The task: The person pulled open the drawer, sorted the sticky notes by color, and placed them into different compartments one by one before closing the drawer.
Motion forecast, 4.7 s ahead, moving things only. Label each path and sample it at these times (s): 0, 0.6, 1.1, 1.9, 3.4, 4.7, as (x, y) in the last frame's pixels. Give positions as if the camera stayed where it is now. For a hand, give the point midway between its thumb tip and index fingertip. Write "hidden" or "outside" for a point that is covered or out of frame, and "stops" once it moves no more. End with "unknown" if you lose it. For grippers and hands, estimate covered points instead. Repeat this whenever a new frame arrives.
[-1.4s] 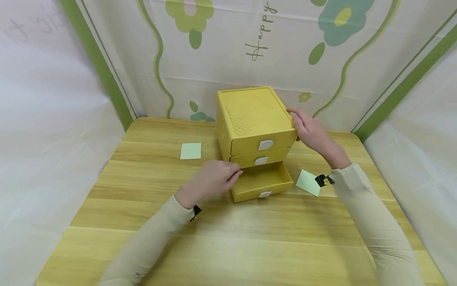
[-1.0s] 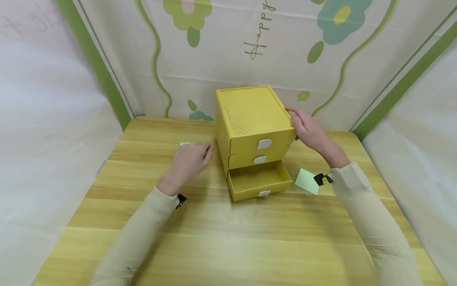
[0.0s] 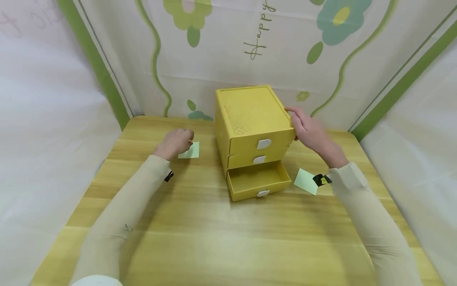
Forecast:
light green sticky note: (190, 150) (190, 150) (190, 150) (191, 151) (201, 156) (263, 177)
left hand: (190, 142) (190, 143) (187, 146) (186, 146) (197, 145) (264, 168)

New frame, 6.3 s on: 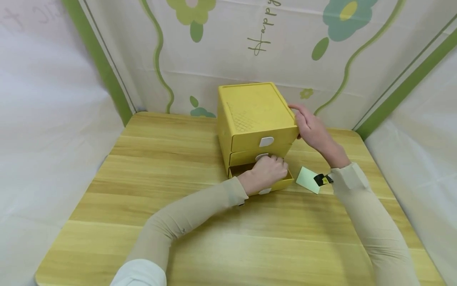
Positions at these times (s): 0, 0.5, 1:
left hand: (281, 168) (279, 176) (278, 177)

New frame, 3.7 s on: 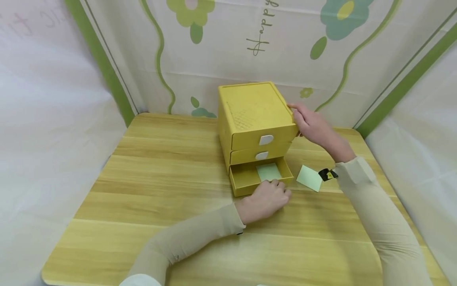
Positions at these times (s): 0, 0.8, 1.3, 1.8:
left hand: (280, 198) (276, 197) (281, 189) (281, 171)
right hand: (291, 107) (291, 107) (300, 111) (308, 136)

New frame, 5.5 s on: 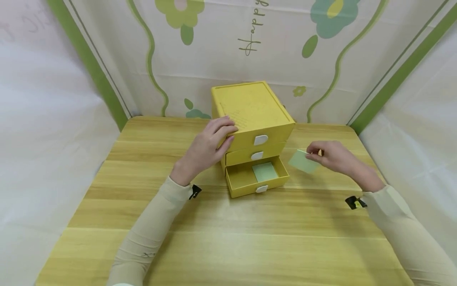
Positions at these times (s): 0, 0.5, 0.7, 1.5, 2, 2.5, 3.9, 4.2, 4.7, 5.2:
light green sticky note: (304, 162) (286, 157) (277, 160) (247, 168) (241, 173) stops
right hand: (308, 158) (297, 157) (287, 161) (258, 172) (246, 180) (244, 182) (265, 187) (266, 191) (266, 187) (261, 181)

